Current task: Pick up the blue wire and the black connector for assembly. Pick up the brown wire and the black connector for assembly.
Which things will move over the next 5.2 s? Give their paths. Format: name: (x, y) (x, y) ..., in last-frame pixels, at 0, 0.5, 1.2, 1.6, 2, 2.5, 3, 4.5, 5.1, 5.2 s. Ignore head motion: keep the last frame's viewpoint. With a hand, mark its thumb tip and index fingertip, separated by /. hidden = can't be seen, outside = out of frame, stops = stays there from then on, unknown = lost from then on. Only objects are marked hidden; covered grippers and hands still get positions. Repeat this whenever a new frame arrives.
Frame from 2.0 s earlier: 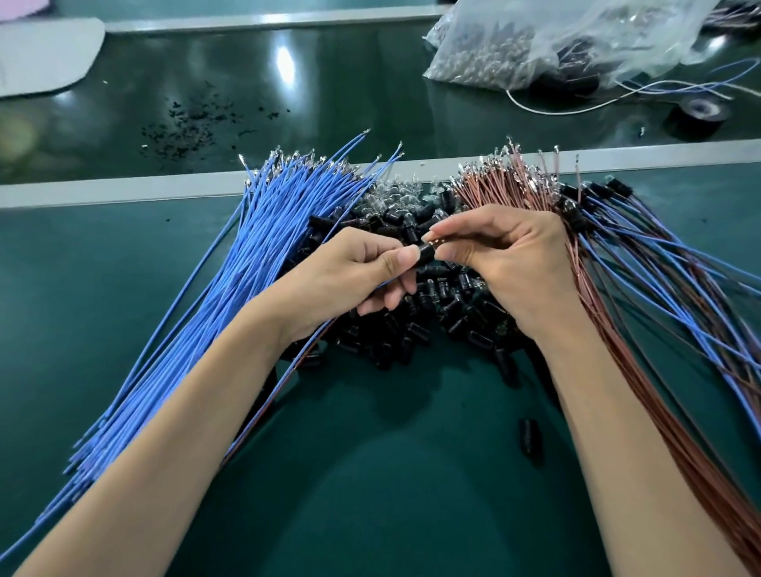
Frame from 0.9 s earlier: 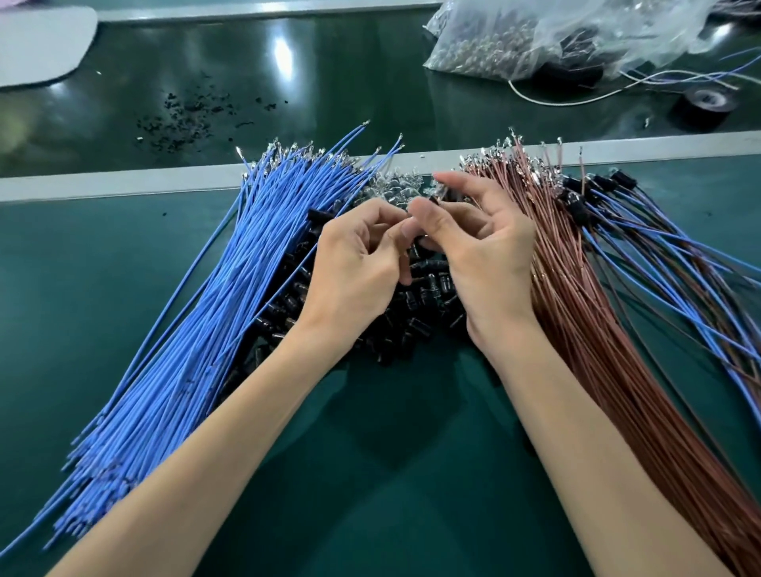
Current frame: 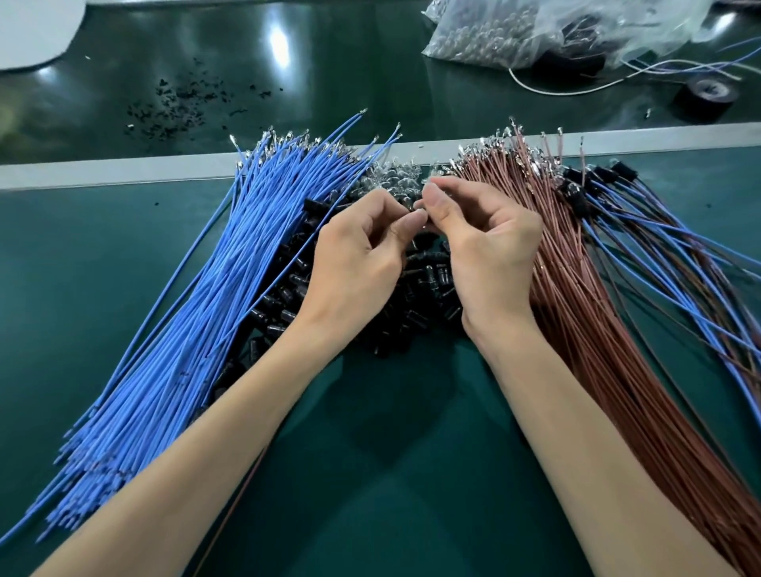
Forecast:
black connector with blue and brown wires: (416, 221) (408, 226) (428, 201) hidden hidden hidden hidden hidden hidden hidden
black connector: hidden hidden hidden hidden hidden hidden (416, 222) hidden (475, 253) (466, 235)
brown wire: hidden hidden hidden hidden hidden hidden hidden (530, 212) (482, 279) (456, 274)
left hand: (420, 212)/(409, 238) (401, 210)/(418, 214) (421, 223)/(440, 200) (515, 333)/(550, 303) (483, 296)/(510, 279) (395, 202)/(386, 215) (413, 231)/(409, 222) (430, 203)/(399, 192) (502, 234)/(505, 250) (500, 216)/(494, 233)
right hand: (424, 189)/(426, 179) (410, 173)/(413, 168) (426, 153)/(421, 150) (478, 170)/(455, 149) (594, 166)/(590, 120) (431, 185)/(424, 174) (423, 221)/(414, 214) (492, 189)/(518, 209) (483, 66)/(482, 94) (503, 54)/(499, 79)

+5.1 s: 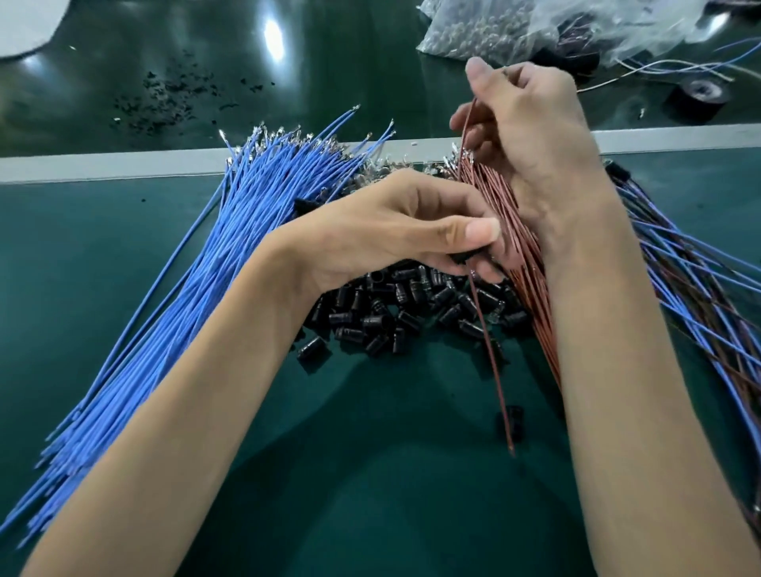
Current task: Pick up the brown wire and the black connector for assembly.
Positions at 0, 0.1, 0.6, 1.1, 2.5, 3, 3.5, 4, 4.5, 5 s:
black connector: (465, 253) (455, 236) (340, 107) (406, 189) hidden hidden hidden hidden hidden hidden
brown wire: (472, 280) (446, 274) (394, 193) (467, 59) (496, 63) (483, 54) (497, 69) (496, 66) (488, 59) (492, 74)
left hand: (492, 235)/(495, 251) (490, 216)/(483, 234) (332, 66)/(355, 101) (417, 210)/(418, 195) (410, 173)/(394, 162) (421, 189)/(420, 176) (419, 183)/(415, 176) (423, 186)/(424, 182) (413, 188)/(419, 188) (412, 186)/(418, 187)
right hand: (475, 62)/(474, 91) (495, 51)/(491, 76) (385, 236)/(392, 253) (443, 89)/(427, 127) (431, 128)/(436, 129) (416, 137)/(426, 138) (421, 138)/(431, 143) (419, 151)/(432, 150) (415, 157)/(420, 155) (413, 164)/(421, 164)

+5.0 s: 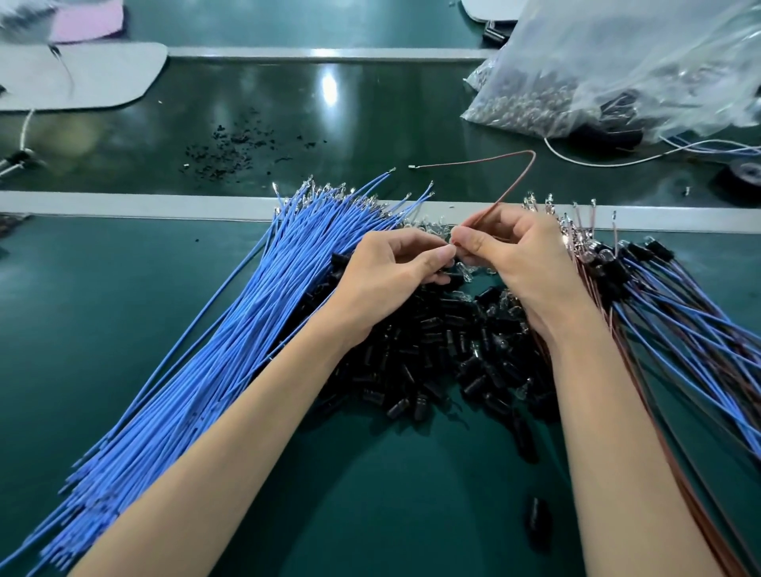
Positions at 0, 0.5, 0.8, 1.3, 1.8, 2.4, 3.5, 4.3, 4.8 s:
black connector: hidden hidden (446, 265) (447, 257) (442, 256) hidden (473, 251) (493, 256) (466, 276)
brown wire: (533, 157) (524, 163) (538, 177) (546, 154) (552, 172) (557, 165) (529, 172) (489, 274) (457, 294)
left hand: (446, 252)/(453, 252) (449, 261)/(452, 255) (461, 262)/(459, 259) (450, 249)/(448, 253) (452, 253)/(448, 246) (452, 250)/(460, 253) (468, 244)/(478, 258) (502, 225)/(520, 254) (482, 252)/(482, 266)
right hand: (449, 231)/(457, 233) (439, 239)/(446, 241) (477, 198)/(468, 220) (469, 209)/(466, 218) (472, 202)/(463, 212) (461, 213)/(458, 224) (492, 183)/(487, 201) (466, 208)/(474, 227) (455, 222)/(458, 236)

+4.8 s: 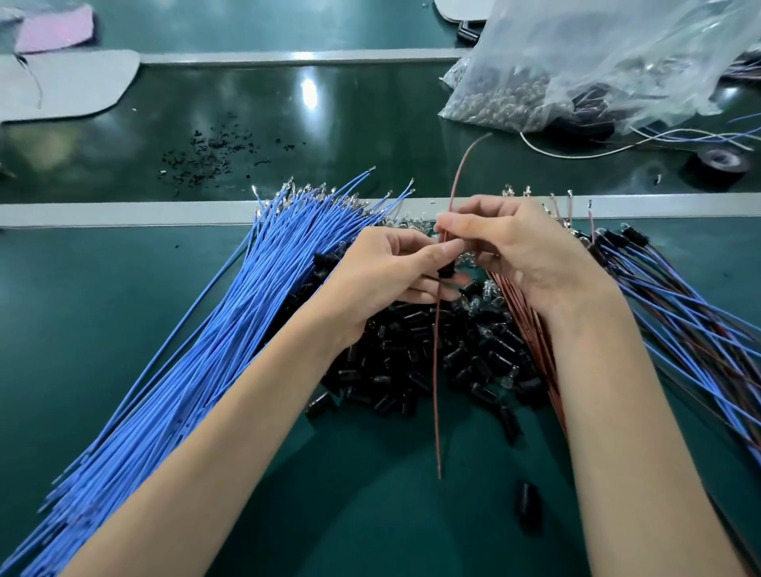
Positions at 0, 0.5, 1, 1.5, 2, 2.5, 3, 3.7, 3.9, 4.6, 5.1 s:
black connector: (447, 268) (443, 269) (443, 268) (440, 266) (438, 262) (424, 249) hidden hidden hidden (399, 233) (404, 239)
brown wire: (440, 285) (432, 306) (429, 324) (424, 359) (418, 389) (390, 415) (293, 425) (249, 432) (277, 417) (333, 411) (333, 415)
blue wire: hidden hidden hidden hidden hidden hidden hidden (352, 251) (364, 183) (543, 148) (527, 147)
left hand: (461, 243)/(463, 257) (456, 246)/(456, 259) (456, 245)/(455, 257) (452, 244)/(454, 255) (450, 240)/(450, 251) (435, 226)/(437, 242) (359, 224)/(347, 235) (348, 254)/(347, 263) (365, 196)/(359, 209) (407, 250)/(410, 234) (414, 253)/(412, 240)
right hand: (434, 215)/(437, 228) (435, 200)/(439, 224) (449, 192)/(446, 213) (432, 216)/(443, 228) (447, 187)/(450, 203) (433, 206)/(433, 218) (411, 254)/(416, 252) (414, 250)/(417, 252) (389, 234)/(388, 248) (465, 180)/(470, 171) (447, 191)/(448, 190)

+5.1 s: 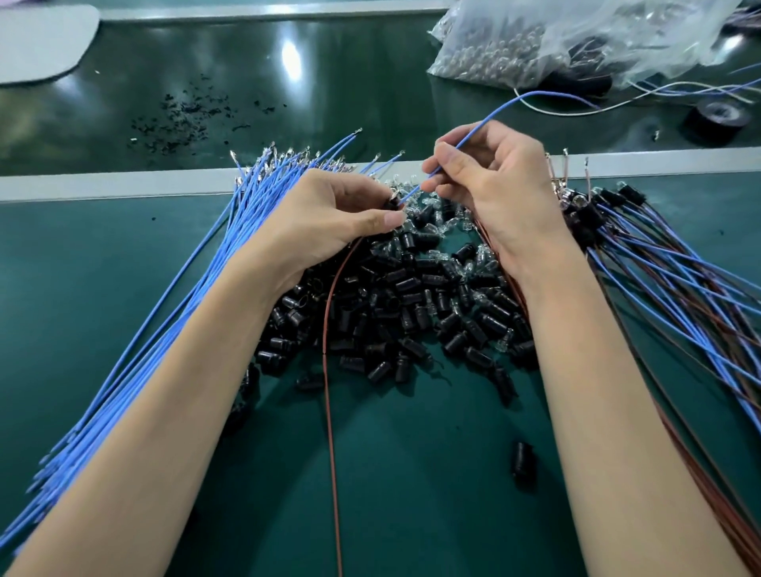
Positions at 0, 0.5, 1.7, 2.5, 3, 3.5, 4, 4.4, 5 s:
black connector: (394, 203) (398, 205) (403, 208) (402, 207) (404, 205) (405, 202) (408, 208) (397, 221) (399, 215)
blue wire: (523, 96) (526, 103) (506, 102) (509, 100) (513, 98) (505, 95) (512, 91) (523, 94) (508, 100)
left hand: (405, 218)/(402, 204) (412, 217)/(402, 206) (419, 220)/(413, 211) (422, 219)/(414, 206) (425, 217)/(414, 203) (421, 217)/(413, 198) (422, 223)/(415, 208) (411, 205)/(415, 211) (414, 191)/(419, 193)
right hand: (438, 150)/(439, 148) (430, 158)/(433, 158) (433, 160)/(430, 167) (421, 178)/(426, 175) (430, 171)/(436, 168) (411, 183)/(418, 177) (418, 179)/(427, 173) (433, 155)/(441, 155) (416, 167)/(424, 168)

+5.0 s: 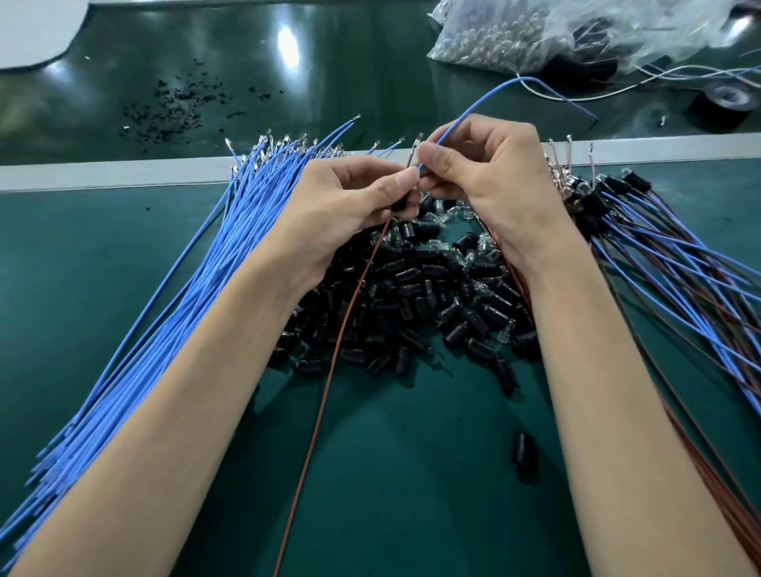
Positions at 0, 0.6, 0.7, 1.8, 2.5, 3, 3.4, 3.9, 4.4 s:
black connector: (398, 202) (400, 203) (398, 205) (397, 204) (402, 208) (409, 214) (407, 219) stops
brown wire: (329, 375) (325, 374) (325, 375) (321, 377) (318, 381) (326, 382) (329, 387) (317, 436) (325, 391)
blue wire: (511, 81) (508, 86) (510, 90) (475, 119) (479, 140) (400, 229) (384, 265) (355, 310) (321, 356)
left hand: (414, 177)/(419, 180) (422, 174)/(412, 170) (422, 179)/(409, 171) (422, 181)/(412, 178) (427, 184)/(419, 187) (434, 186)/(427, 195) (435, 188)/(425, 201) stops
right hand: (416, 153)/(423, 154) (409, 162)/(420, 159) (406, 165)/(417, 163) (449, 118)/(435, 139) (472, 104)/(464, 127) (435, 143)/(441, 165) (433, 154)/(442, 173) (435, 145)/(434, 175) (457, 126)/(467, 125)

